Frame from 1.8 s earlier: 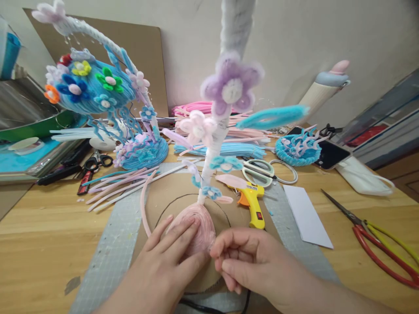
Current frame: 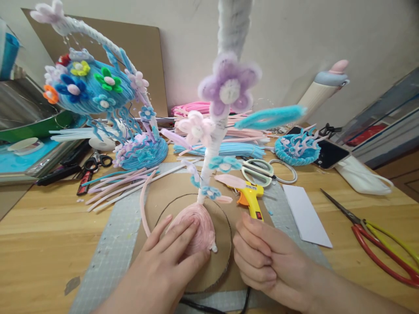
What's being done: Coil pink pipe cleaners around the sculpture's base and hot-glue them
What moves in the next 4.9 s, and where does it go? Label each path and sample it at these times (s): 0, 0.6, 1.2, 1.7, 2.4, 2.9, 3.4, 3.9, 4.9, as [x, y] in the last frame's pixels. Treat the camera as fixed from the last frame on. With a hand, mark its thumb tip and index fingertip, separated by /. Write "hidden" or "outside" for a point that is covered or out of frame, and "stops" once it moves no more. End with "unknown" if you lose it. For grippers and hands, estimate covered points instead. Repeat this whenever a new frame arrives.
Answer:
left hand: [182, 259]/[211, 249] [184, 260]/[211, 248] [184, 260]/[210, 248] [183, 261]/[211, 248] [181, 262]/[212, 250] [180, 263]/[207, 248] [187, 258]/[201, 254] stops
right hand: [243, 216]/[264, 252] [237, 229]/[222, 224] [227, 221]/[231, 223] [221, 194]/[219, 204] [221, 218]/[233, 226] [224, 262]/[216, 269] [219, 268]/[208, 262] [219, 252]/[212, 266] [209, 276]/[212, 278]

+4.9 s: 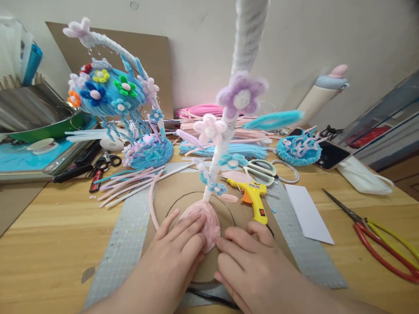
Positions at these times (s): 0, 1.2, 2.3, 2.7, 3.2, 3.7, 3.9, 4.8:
right hand: [217, 265]/[220, 267] [232, 273]/[231, 286] [232, 235]/[230, 249] [273, 191]/[275, 206] [263, 198]/[262, 192] [273, 189]/[277, 197] [272, 183]/[284, 203] [248, 239]/[248, 246]

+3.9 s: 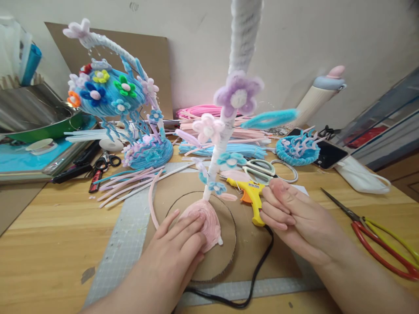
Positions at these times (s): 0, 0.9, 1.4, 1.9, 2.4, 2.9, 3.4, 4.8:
left hand: [199, 248]/[209, 246] [200, 249]/[209, 248] [200, 249]/[209, 248] [198, 250]/[207, 250] [199, 252]/[207, 253] [198, 253]/[205, 253] [198, 252]/[205, 252] [189, 253]/[201, 241]
right hand: [271, 182]/[283, 202] [247, 239]/[248, 245] [257, 240]/[252, 242] [250, 238]/[248, 246] [249, 238]/[247, 244] [273, 225]/[277, 234] [234, 268]/[210, 252] [241, 268]/[218, 243]

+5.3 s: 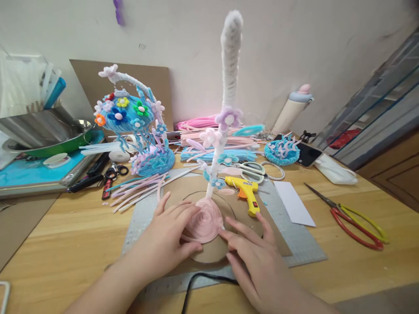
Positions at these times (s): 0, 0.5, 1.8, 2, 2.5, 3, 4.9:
white-stemmed flower sculpture on round cardboard base: [215, 166] [207, 166] [173, 177] [169, 182] [162, 186] [162, 188] [168, 204]
yellow hot glue gun: [247, 190] [247, 190] [247, 190] [247, 190] [247, 190] [247, 190] [243, 174]
long pink pipe cleaner: [158, 194] [210, 251] [234, 259] [248, 258] [233, 208] [264, 225] [185, 140]
left hand: [198, 246]/[204, 214] [202, 253]/[200, 214] [173, 214]/[180, 209] [173, 221]/[176, 225] [159, 246]/[171, 261] [212, 195]/[214, 190] [205, 175]/[203, 181]
right hand: [234, 251]/[220, 243] [229, 264]/[228, 220] [234, 203]/[225, 192] [219, 192]/[215, 182] [239, 216]/[224, 202] [237, 209]/[229, 207] [232, 183]/[231, 185]

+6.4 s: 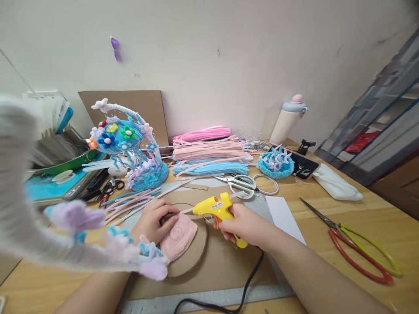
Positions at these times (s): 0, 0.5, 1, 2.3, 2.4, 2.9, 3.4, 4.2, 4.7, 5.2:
white-stemmed flower sculpture on round cardboard base: [118, 256] [120, 259] [122, 260] [120, 263] [121, 261] [122, 260] [123, 257] [124, 258] stops
yellow hot glue gun: [219, 208] [211, 209] [210, 209] [216, 211] [216, 212] [219, 217] [223, 220] [241, 230] [241, 225] [241, 225]
long pink pipe cleaner: [187, 211] [227, 199] [227, 197] [198, 207] [198, 207] [205, 206] [206, 205] [207, 204] [190, 208] [187, 213]
right hand: [220, 229]/[218, 226] [204, 220]/[203, 217] [204, 217]/[208, 226] [210, 222]/[205, 216] [210, 223]/[205, 215] [215, 226]/[210, 223] [219, 231]/[217, 231] [241, 220]/[251, 234] [208, 204]/[197, 204] [205, 219]/[203, 222]

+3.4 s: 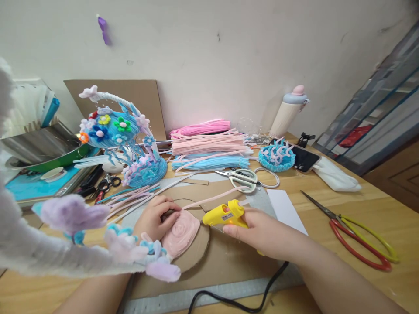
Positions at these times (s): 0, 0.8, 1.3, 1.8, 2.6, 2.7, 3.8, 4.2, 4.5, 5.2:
white-stemmed flower sculpture on round cardboard base: [123, 256] [124, 257] [126, 259] [127, 259] [122, 263] [121, 264] [123, 266] stops
yellow hot glue gun: [228, 215] [246, 224] [246, 219] stops
long pink pipe cleaner: [208, 200] [210, 199] [192, 203] [190, 208] [196, 214] stops
left hand: [178, 211]/[181, 211] [178, 211]/[181, 210] [178, 210]/[181, 211] [178, 210]/[182, 212] [179, 212]/[184, 211] [179, 211]/[186, 211] [183, 212]/[193, 211] [181, 211]/[182, 211] [183, 211]/[192, 211] [185, 214]/[195, 215]
right hand: [224, 225]/[221, 225] [245, 213]/[256, 227] [210, 198]/[199, 198] [208, 214]/[206, 217] [215, 231]/[207, 231] [214, 230]/[205, 228] [215, 235]/[209, 233] stops

